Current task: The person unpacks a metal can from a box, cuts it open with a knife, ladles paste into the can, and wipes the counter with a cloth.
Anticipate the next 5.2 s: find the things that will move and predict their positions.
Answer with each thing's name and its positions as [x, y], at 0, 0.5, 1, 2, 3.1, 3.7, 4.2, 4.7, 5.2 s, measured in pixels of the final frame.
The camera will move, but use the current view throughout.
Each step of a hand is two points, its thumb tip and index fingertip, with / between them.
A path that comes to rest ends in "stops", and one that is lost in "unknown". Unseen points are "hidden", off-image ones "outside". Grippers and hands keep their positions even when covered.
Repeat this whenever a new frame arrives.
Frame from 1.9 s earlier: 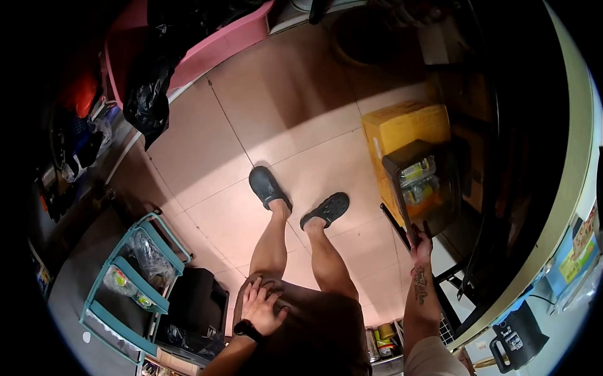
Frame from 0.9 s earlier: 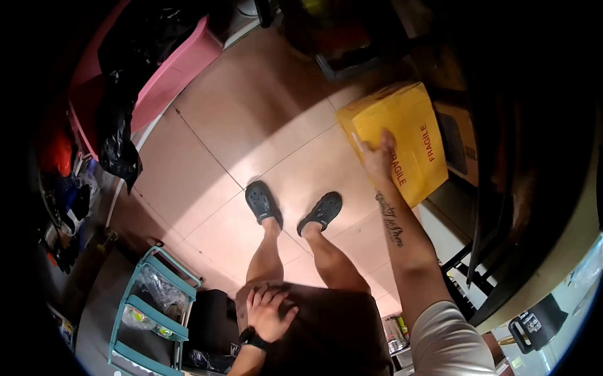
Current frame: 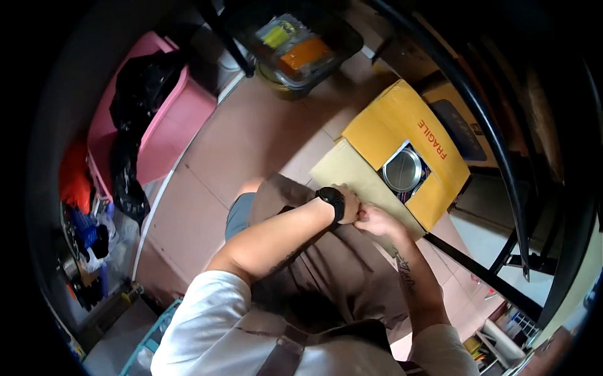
yellow cardboard box marked FRAGILE: [400, 162] [405, 166] [410, 160] [417, 158] [408, 152] [402, 149] stops
colorful printed leaflet: [415, 155] [415, 155] [400, 139] [405, 125] [434, 113] hidden hidden hidden hidden
left hand: [359, 217]/[356, 203] [358, 205]/[359, 189] [358, 144]/[355, 133] [358, 150]/[357, 124] [363, 168]/[358, 135] [360, 170]/[357, 141] [366, 178]/[365, 153] [367, 191]/[365, 169] [367, 196]/[371, 175]
right hand: [359, 215]/[360, 207] [398, 145]/[395, 147] [406, 145]/[406, 139] [400, 128]/[411, 130] [446, 123]/[450, 124] [427, 133]/[440, 126] [380, 171]/[416, 153] [377, 166]/[408, 142] [347, 133]/[382, 112]

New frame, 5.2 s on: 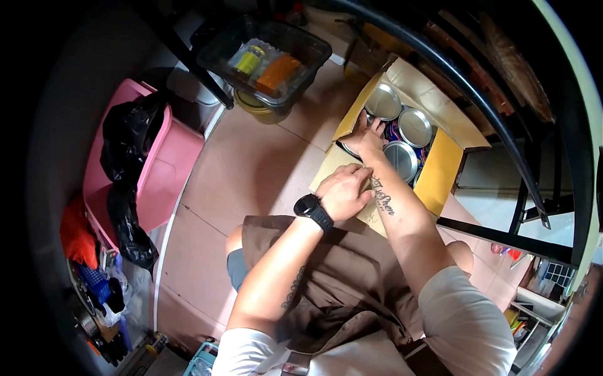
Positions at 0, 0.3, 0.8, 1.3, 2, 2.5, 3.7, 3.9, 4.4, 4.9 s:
yellow cardboard box marked FRAGILE: [394, 139] [394, 138] [401, 144] [401, 144] [401, 144] [401, 144] [401, 144] [401, 144] [401, 144] [387, 160]
large metal can with blue and red label: [358, 139] [358, 139] [362, 140] [363, 136] [411, 141] [445, 178] hidden hidden hidden hidden
left hand: [371, 191]/[369, 171] [373, 194]/[372, 171] [366, 160]/[351, 139] [363, 139]/[347, 124] [438, 204]/[442, 183] [464, 218]/[470, 203] unknown
right hand: [336, 139]/[365, 111] [339, 148]/[357, 112] [363, 126]/[375, 111] [370, 121]/[365, 128] [441, 148]/[441, 135] [466, 181]/[478, 174] unknown

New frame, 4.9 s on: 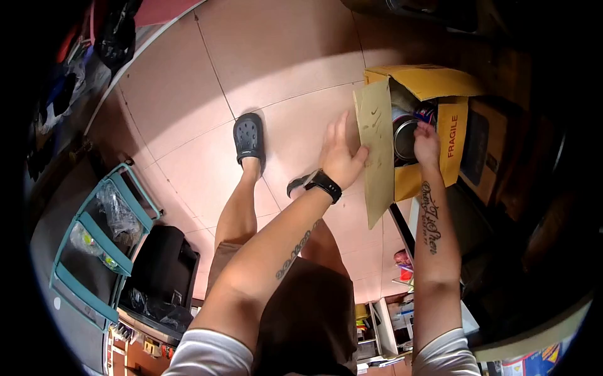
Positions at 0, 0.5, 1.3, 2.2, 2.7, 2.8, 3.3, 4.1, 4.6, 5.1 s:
dark translucent plastic bin with food packets: hidden hidden hidden [457, 117] [432, 141] hidden hidden hidden hidden hidden
yellow cardboard box marked FRAGILE: [415, 136] [429, 133] [416, 129] [395, 134] [395, 134] [395, 134] hidden hidden hidden hidden
left hand: [363, 147]/[345, 111] [423, 135]/[437, 111] [425, 155]/[423, 137] [270, 220]/[266, 208] [283, 253]/[280, 240] [295, 291]/[295, 272] unknown
right hand: [417, 131]/[426, 123] [481, 156]/[488, 158] [454, 173]/[449, 167] [455, 177]/[452, 164] [402, 246]/[407, 234] [364, 292]/[369, 276] unknown

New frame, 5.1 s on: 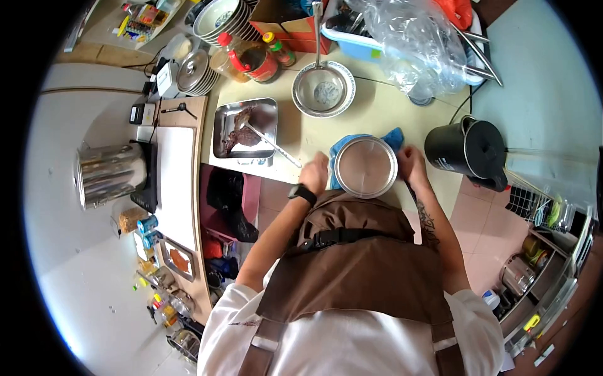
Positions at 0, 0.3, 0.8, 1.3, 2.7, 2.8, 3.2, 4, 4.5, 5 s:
large metal can with blue and red label: [365, 166] [365, 166] [365, 166] [365, 166] [364, 166] [365, 166] [368, 165] [372, 161] [380, 153] [377, 151]
clear plastic wrap: [365, 169] [368, 179] [356, 195] [367, 189] [356, 169] [357, 169] [343, 167] [350, 169] [358, 174] [358, 174]
left hand: [324, 161]/[323, 161] [318, 182]/[321, 176] [345, 201]/[337, 198] [325, 197]/[318, 197] [338, 170]/[332, 150] [341, 167]/[338, 150] [337, 152]/[338, 151] [340, 154]/[343, 163] [348, 164]/[349, 174] [345, 167]/[345, 174]
right hand: [400, 150]/[404, 155] [411, 180]/[410, 176] [370, 195]/[374, 191] [405, 202]/[410, 206] [399, 169]/[398, 161] [389, 153]/[388, 145] [400, 143]/[399, 134] [406, 183]/[408, 157] [420, 164]/[417, 139] [407, 151]/[412, 135]

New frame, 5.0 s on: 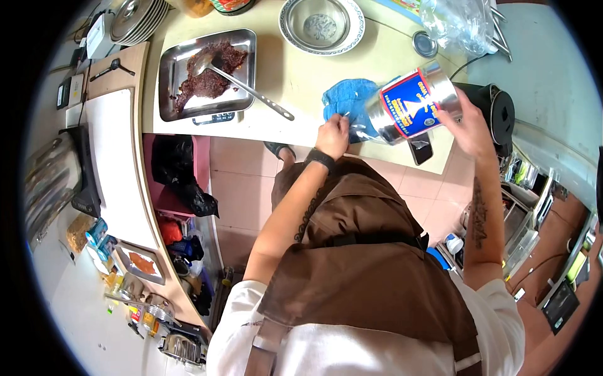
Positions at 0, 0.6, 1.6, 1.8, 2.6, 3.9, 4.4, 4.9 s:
large metal can with blue and red label: [412, 104] [413, 103] [415, 135] [419, 133] [424, 103] [474, 95] [565, 160] [571, 187]
clear plastic wrap: [360, 127] [354, 127] [379, 102] [375, 103] [398, 94] [395, 110] [413, 147] [380, 220]
left hand: [345, 118]/[342, 126] [331, 124]/[327, 129] [397, 137]/[392, 109] [388, 124]/[387, 115] [408, 73]/[403, 78] [425, 83]/[416, 87] [415, 119]/[412, 110] [366, 154]/[400, 81]
right hand: [445, 110]/[446, 92] [437, 105]/[445, 96] [396, 156]/[416, 121] [406, 153]/[416, 134] [446, 108]/[438, 89] [524, 86]/[536, 102] unknown

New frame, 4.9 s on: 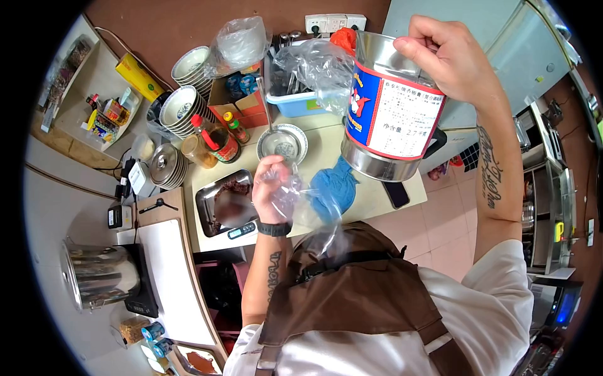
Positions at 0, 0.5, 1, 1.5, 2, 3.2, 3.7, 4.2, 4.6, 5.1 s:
large metal can with blue and red label: [394, 108] [388, 114] [396, 119] [389, 116] [389, 116] [448, 83] [440, 80] [429, 84] [419, 97] [343, 158]
clear plastic wrap: [309, 209] [351, 223] [344, 271] [313, 246] [293, 238] [259, 16] [287, 68] [314, 134] [334, 223] [306, 258]
large clear plastic bag: [316, 70] [316, 70] [316, 70] [316, 70] [316, 70] outside [292, 38] [286, 60] stops
left hand: [275, 179]/[281, 155] [367, 183]/[365, 176] [336, 291]/[355, 263] [305, 244]/[294, 239] [286, 228]/[281, 224] [270, 2]/[259, 3] [299, 77]/[287, 55] [311, 120]/[315, 121] [325, 216]/[328, 213] [303, 261]/[298, 257]
right hand: [399, 43]/[428, 54] [392, 46]/[425, 57] [399, 54]/[432, 64] [392, 55]/[423, 65] [390, 56]/[422, 66] [448, 43]/[468, 53] [440, 41]/[460, 48] [429, 41]/[453, 50] [418, 47]/[446, 56] [342, 139]/[355, 134]

